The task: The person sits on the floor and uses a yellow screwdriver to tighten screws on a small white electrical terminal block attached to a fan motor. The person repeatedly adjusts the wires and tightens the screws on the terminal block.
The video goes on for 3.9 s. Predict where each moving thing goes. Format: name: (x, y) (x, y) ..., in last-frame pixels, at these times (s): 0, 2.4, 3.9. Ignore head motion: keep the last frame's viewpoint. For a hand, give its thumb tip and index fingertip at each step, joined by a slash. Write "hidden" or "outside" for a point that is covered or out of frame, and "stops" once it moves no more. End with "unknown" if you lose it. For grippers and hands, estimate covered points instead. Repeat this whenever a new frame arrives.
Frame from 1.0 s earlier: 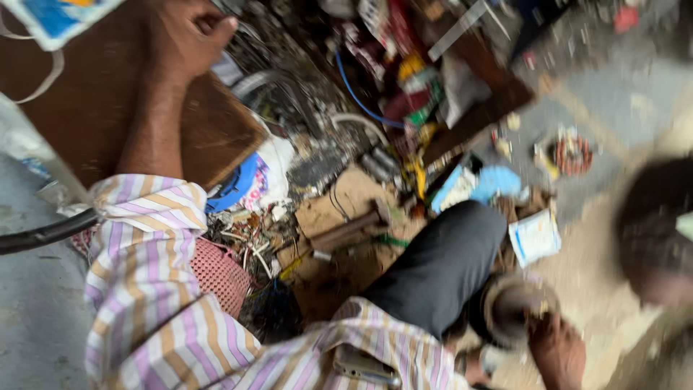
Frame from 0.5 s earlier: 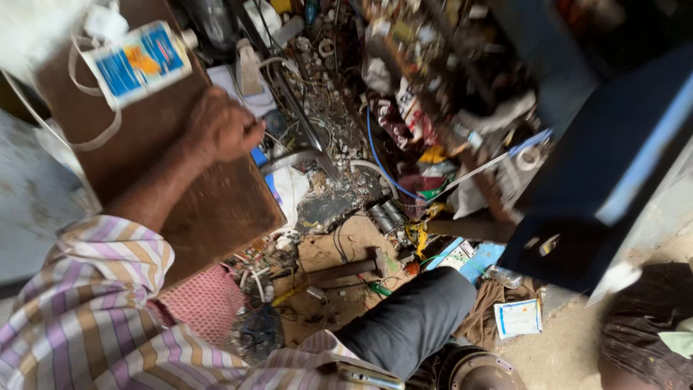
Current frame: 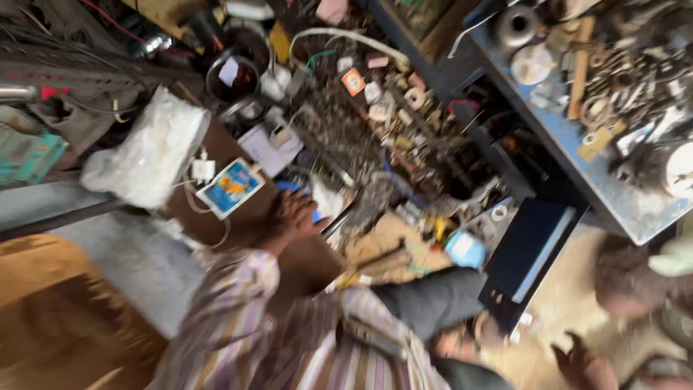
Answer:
left hand: (329, 221)/(314, 205) (371, 59)/(363, 55) outside
right hand: (500, 331)/(515, 325) (376, 303)/(393, 302) outside/(448, 378)

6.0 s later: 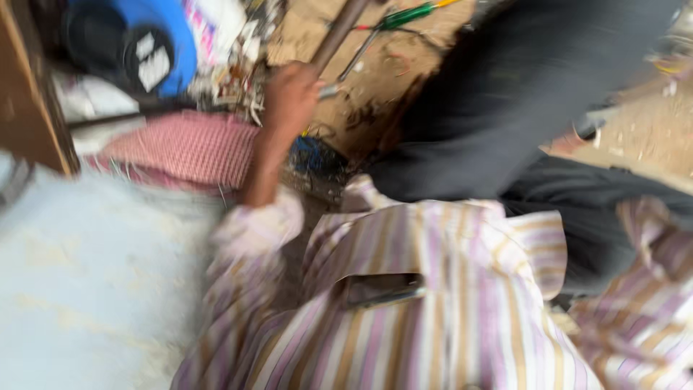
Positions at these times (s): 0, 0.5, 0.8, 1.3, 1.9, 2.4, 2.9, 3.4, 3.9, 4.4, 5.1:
yellow screwdriver: hidden hidden hidden (538, 186) (552, 206) (545, 204) hidden hidden hidden hidden (487, 114)
small dark terminal block: hidden hidden (548, 160) (554, 180) (551, 190) (541, 185) (524, 175) (516, 170) (510, 166) (508, 159) (509, 141)
left hand: (272, 98)/(263, 85) (280, 111)/(276, 101) (268, 88)/(271, 81) (515, 192)/(522, 171) (531, 226)/(547, 195) (529, 215)/(535, 193) (514, 196)/(507, 180) (514, 188)/(516, 170) (500, 180)/(489, 164) (504, 176)/(498, 150) (502, 108)/(519, 120)

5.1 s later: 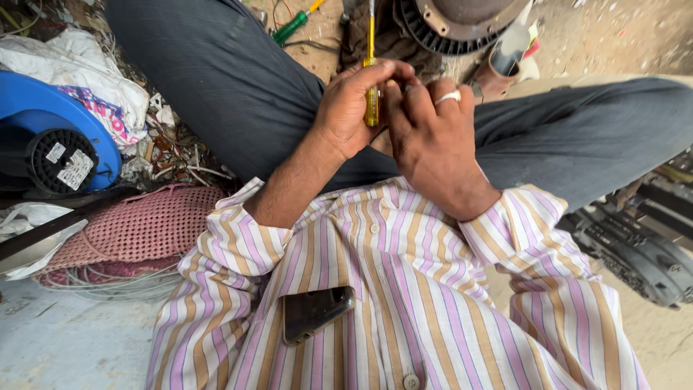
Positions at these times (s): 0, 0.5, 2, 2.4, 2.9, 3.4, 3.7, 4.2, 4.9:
yellow screwdriver: (371, 78) (365, 70) (385, 76) (396, 85) (419, 94) (414, 81) (369, 64) (386, 76) (409, 54)
small dark terminal block: (393, 92) (386, 79) hidden hidden hidden (439, 95) (411, 101) (416, 99) hidden
left hand: (380, 67)/(401, 72) (377, 56)/(405, 62) (413, 89)/(415, 70) (416, 86)/(407, 77) (417, 99)/(406, 90) (408, 90)/(393, 96) (377, 57)/(380, 56) (396, 71)/(403, 72) (411, 69)/(403, 66)
right hand: (396, 120)/(394, 77) (397, 118)/(388, 88) (436, 86)/(440, 79) (437, 86)/(440, 82) (413, 105)/(416, 83) (419, 105)/(422, 85) (407, 106)/(419, 88) (431, 96)/(438, 84) (444, 62)/(449, 39)

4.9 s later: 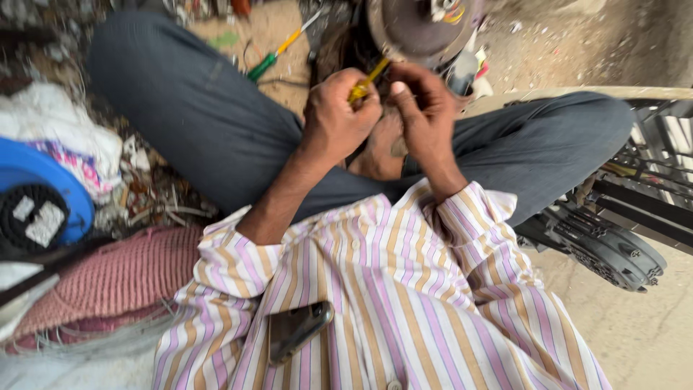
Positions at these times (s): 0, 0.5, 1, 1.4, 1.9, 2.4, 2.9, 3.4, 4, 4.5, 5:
brown round fan motor with white terminal block: (426, 24) (441, 11) (425, 84) (406, 218) (388, 202) (401, 209) (413, 215) (403, 212) stops
yellow screwdriver: (367, 82) outside outside (377, 147) (345, 128) (366, 145) (442, 184) (415, 124) (381, 119) (377, 133) (395, 160)
left hand: (370, 95)/(363, 93) outside (377, 19)/(367, 19) (362, 166)/(351, 159) (334, 142)/(325, 145) (372, 164)/(366, 157) (426, 177)/(431, 166) (415, 153)/(418, 141) (387, 155)/(395, 136) (384, 156)/(388, 154) (399, 172)/(397, 161)
right hand: (398, 87)/(400, 68) outside (483, 60)/(457, 72) (449, 200)/(428, 216) (434, 176)/(435, 164) (409, 187)/(413, 122) (458, 167)/(467, 143) (465, 148)/(470, 133) (441, 156)/(449, 141) (443, 186)/(452, 177) (428, 183)/(439, 171)

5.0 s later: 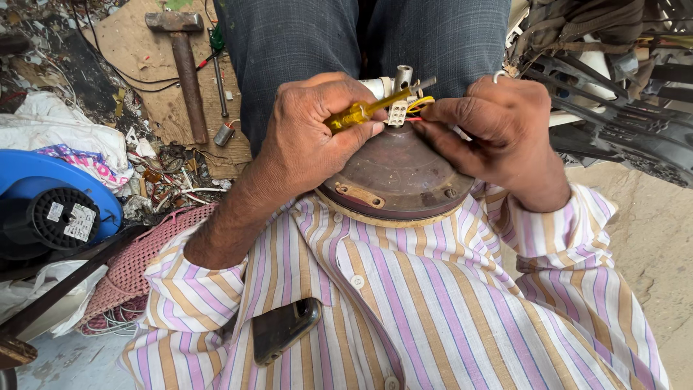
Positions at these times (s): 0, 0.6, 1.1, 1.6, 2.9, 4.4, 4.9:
yellow screwdriver: (374, 108) (386, 115) (391, 108) (396, 113) (392, 111) (383, 124) (331, 127)
left hand: (381, 123)/(376, 110) (388, 124)/(382, 112) (391, 121)/(384, 104) (387, 118)/(386, 104) (392, 120)/(386, 103) (367, 125)/(380, 109) (331, 137)/(334, 103)
right hand: (422, 129)/(432, 112) (436, 126)/(444, 111) stops

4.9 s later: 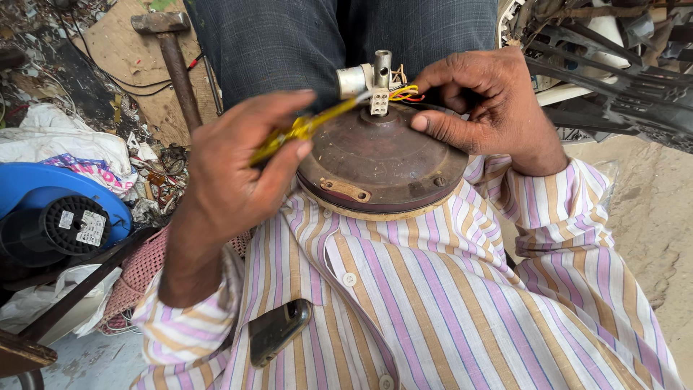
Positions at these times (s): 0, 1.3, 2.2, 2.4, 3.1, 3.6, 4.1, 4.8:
yellow screwdriver: (306, 127) (285, 83) (339, 97) (327, 111) (370, 130) (365, 126) stops
left hand: (308, 137)/(308, 102) (312, 108)/(298, 77) (355, 92)/(352, 82) (344, 107)/(344, 100) (372, 118)/(387, 109) (372, 120)/(384, 111) (361, 117)/(377, 106) (366, 114)/(380, 101)
right hand: (415, 121)/(419, 93) (480, 81)/(469, 60) (433, 82)/(426, 27) (407, 124)/(379, 39) (393, 117)/(358, 69) (390, 119)/(354, 66) (389, 118)/(353, 60) (391, 117)/(355, 58)

